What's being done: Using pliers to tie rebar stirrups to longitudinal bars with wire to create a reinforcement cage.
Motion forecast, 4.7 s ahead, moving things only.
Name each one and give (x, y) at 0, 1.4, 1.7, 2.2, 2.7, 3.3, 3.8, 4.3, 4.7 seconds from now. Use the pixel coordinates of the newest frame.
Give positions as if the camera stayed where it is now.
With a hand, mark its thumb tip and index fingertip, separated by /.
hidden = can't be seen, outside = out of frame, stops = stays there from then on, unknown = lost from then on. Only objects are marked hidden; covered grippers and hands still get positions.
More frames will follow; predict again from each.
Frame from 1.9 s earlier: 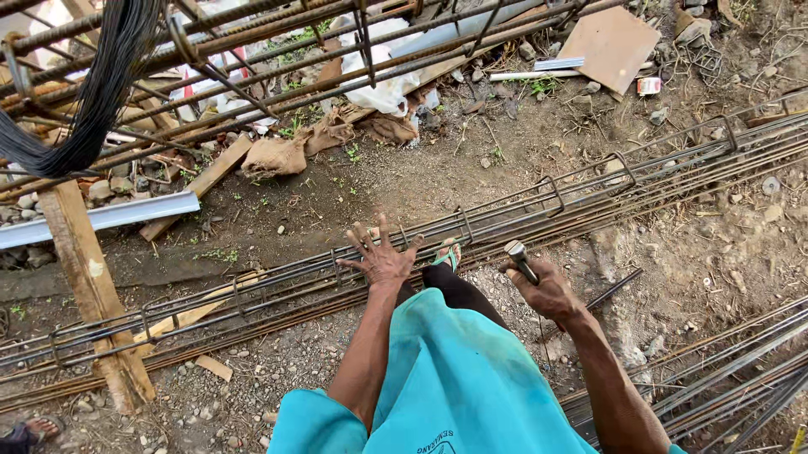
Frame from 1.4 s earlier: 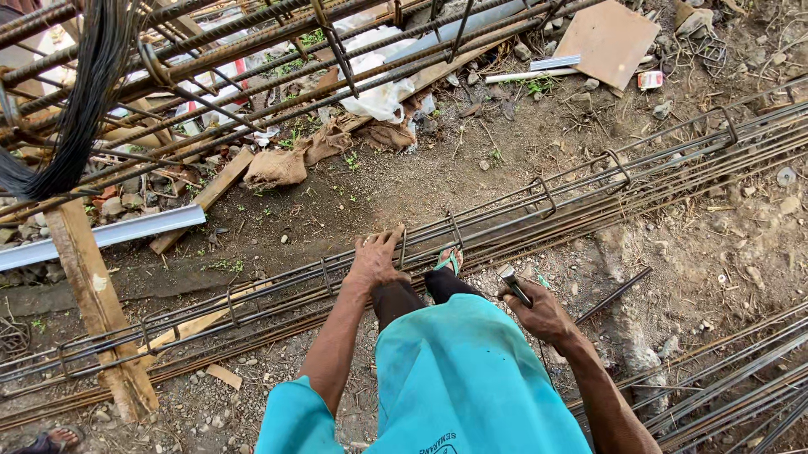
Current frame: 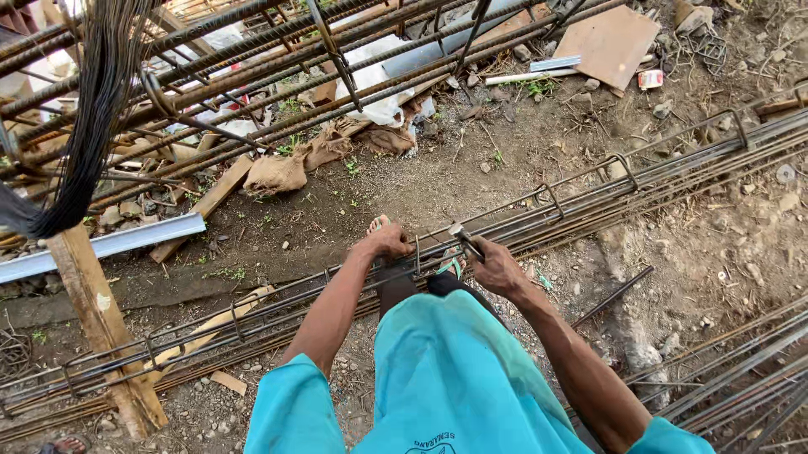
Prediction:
red-handled pliers: (472, 247) (445, 257) (442, 251) (432, 244) (422, 237) (434, 255) stops
short piece of tie wire: hidden hidden (447, 303) (440, 293) (403, 225) (408, 236) (409, 246) stops
left hand: (411, 250)/(403, 254) (417, 243)/(404, 253) (415, 239)/(409, 238) (412, 225)/(413, 231) (405, 220)/(408, 228) (400, 229)/(407, 239) (410, 251)/(411, 248) (416, 239)/(412, 254) (418, 253)/(416, 248)
right hand: (471, 255)/(467, 255) (432, 245)/(428, 243) (430, 249)/(427, 248) (422, 247)/(419, 248) (410, 237)/(419, 243) (417, 243)/(429, 242) (425, 250)/(424, 252) stops

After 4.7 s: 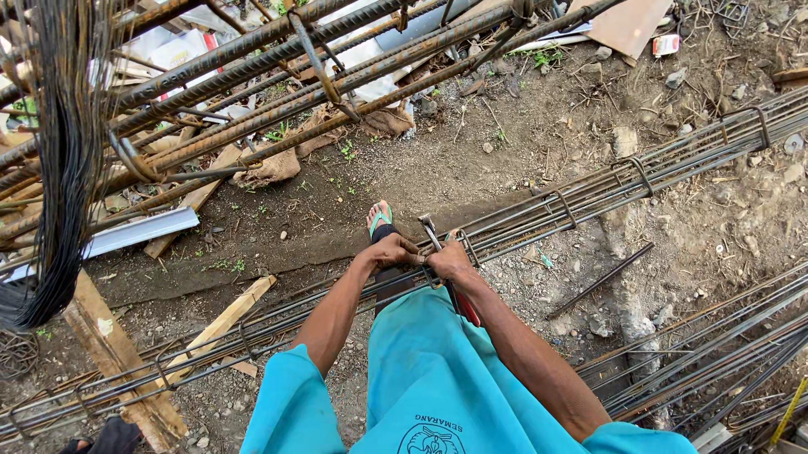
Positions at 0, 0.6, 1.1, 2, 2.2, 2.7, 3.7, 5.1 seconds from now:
left hand: (426, 262)/(422, 255) (424, 272)/(422, 264) (413, 269)/(412, 262) (417, 266)/(418, 263) (417, 261)/(415, 256) (405, 247)/(395, 236) (418, 264)/(411, 251) (409, 247)/(409, 253)

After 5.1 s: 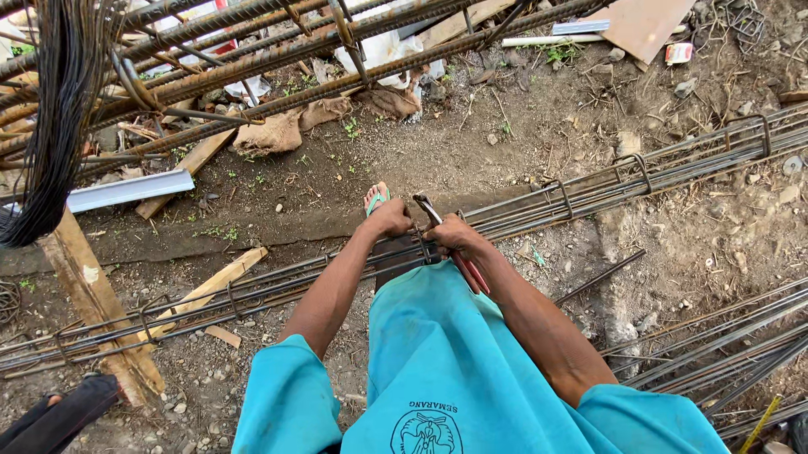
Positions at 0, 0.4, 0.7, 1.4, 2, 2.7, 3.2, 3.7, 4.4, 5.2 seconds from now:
red-handled pliers: (448, 240) (450, 241) (452, 238) (450, 238) (426, 205) (403, 209) (469, 205) (457, 190) (458, 177) (445, 170)
short piece of tie wire: (419, 233) (420, 231) (420, 228) (424, 230) (424, 224) (409, 225) (430, 220) (437, 211) (416, 175) (418, 210)
left hand: (408, 225)/(408, 231) (415, 232)/(415, 224) (420, 233)/(421, 219) (427, 237)/(427, 231) (424, 236)/(423, 225) (420, 231)/(418, 230) (426, 231)/(427, 231) (427, 227)/(424, 223) (418, 217)/(420, 221) (420, 212)/(422, 216)
right hand: (423, 237)/(426, 236) (427, 237)/(431, 236) (428, 237)/(428, 233) (432, 241)/(432, 243) (426, 223)/(435, 224) (414, 219)/(410, 213) (446, 221)/(451, 211) (441, 199)/(444, 193) (478, 183)/(464, 188) (461, 170)/(460, 174)

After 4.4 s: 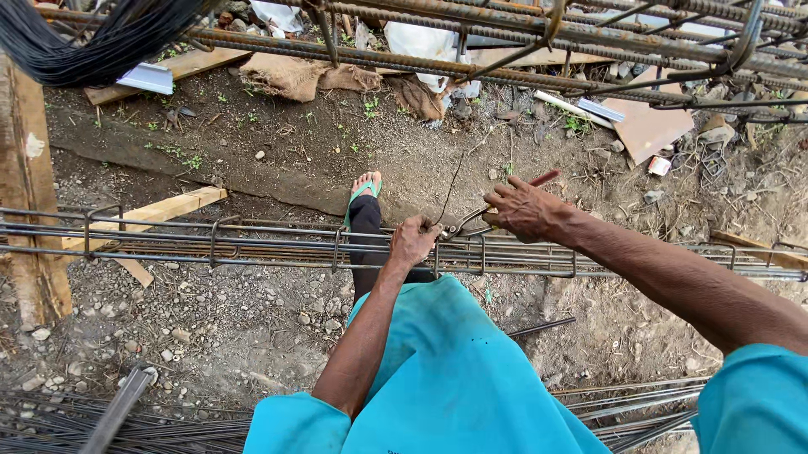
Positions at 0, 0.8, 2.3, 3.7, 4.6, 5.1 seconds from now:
red-handled pliers: (497, 206) (488, 194) (544, 213) (562, 210) (531, 350) (541, 372)
short piece of tie wire: (452, 187) (445, 221) hidden hidden (460, 278) hidden
left hand: (440, 228)/(437, 231) (447, 225)/(446, 228) (510, 220)/(504, 193) (539, 217)/(534, 217) (455, 292)/(453, 287) (468, 363)/(469, 359)
right hand: (516, 219)/(497, 218) (506, 201)/(501, 204) (523, 230)/(524, 234) (551, 217)/(557, 209) (541, 377)/(532, 354) (522, 364)/(522, 380)

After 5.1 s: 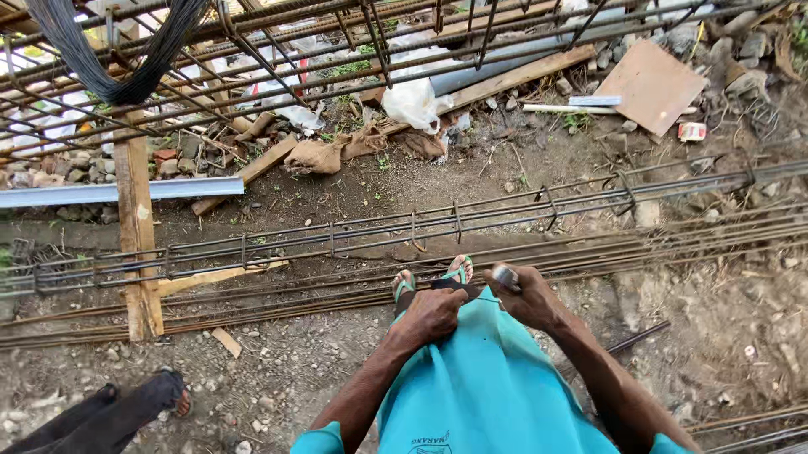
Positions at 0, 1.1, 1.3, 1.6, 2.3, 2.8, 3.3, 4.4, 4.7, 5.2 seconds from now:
red-handled pliers: (509, 280) (463, 325) (475, 312) (475, 291) (463, 280) (427, 291) (477, 284) (537, 184) (534, 194) (493, 225)
short piece of tie wire: hidden (433, 323) hidden hidden hidden (422, 258) hidden hidden hidden hidden
left hand: (457, 305)/(461, 304) (420, 281)/(426, 273) (415, 249)/(409, 243) (417, 261)/(415, 252) (422, 249)/(415, 246) (414, 261)/(415, 252) (421, 251)/(416, 248) (414, 240)/(413, 236) (417, 247)/(414, 240) (418, 246)/(416, 241)
right hand: (488, 276)/(495, 294) (451, 331)/(457, 340) (458, 313)/(465, 327) (466, 294)/(466, 294) (452, 273)/(451, 272) (425, 263)/(427, 261) (464, 272)/(463, 271) (512, 191)/(504, 191) (500, 200)/(497, 199) (465, 213)/(471, 219)

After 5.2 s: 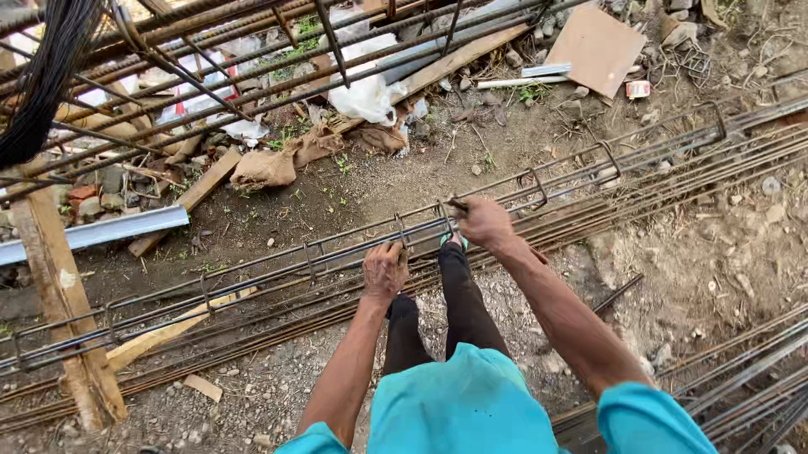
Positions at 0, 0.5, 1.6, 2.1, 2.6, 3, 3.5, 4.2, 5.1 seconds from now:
red-handled pliers: (486, 223) (549, 216) (429, 272) (435, 276) (422, 276) (419, 266) (416, 269) (427, 268) (424, 266)
square steel stirrup: (447, 219) (531, 184) (511, 205) stops
left hand: (406, 255)/(403, 250) (407, 253)/(402, 250) (412, 260)/(402, 250) (394, 241)/(396, 244) (393, 243)/(397, 250) (411, 258)/(410, 256) (402, 246)/(398, 251) (411, 259)/(405, 272) (413, 253)/(406, 258)
right hand: (455, 214)/(461, 220) (508, 214)/(513, 211) (413, 255)/(415, 263) (414, 258)/(415, 267) (399, 254)/(400, 262) (402, 256)/(402, 264) (406, 265)/(404, 265) (408, 261)/(412, 265) (407, 265)/(415, 268)

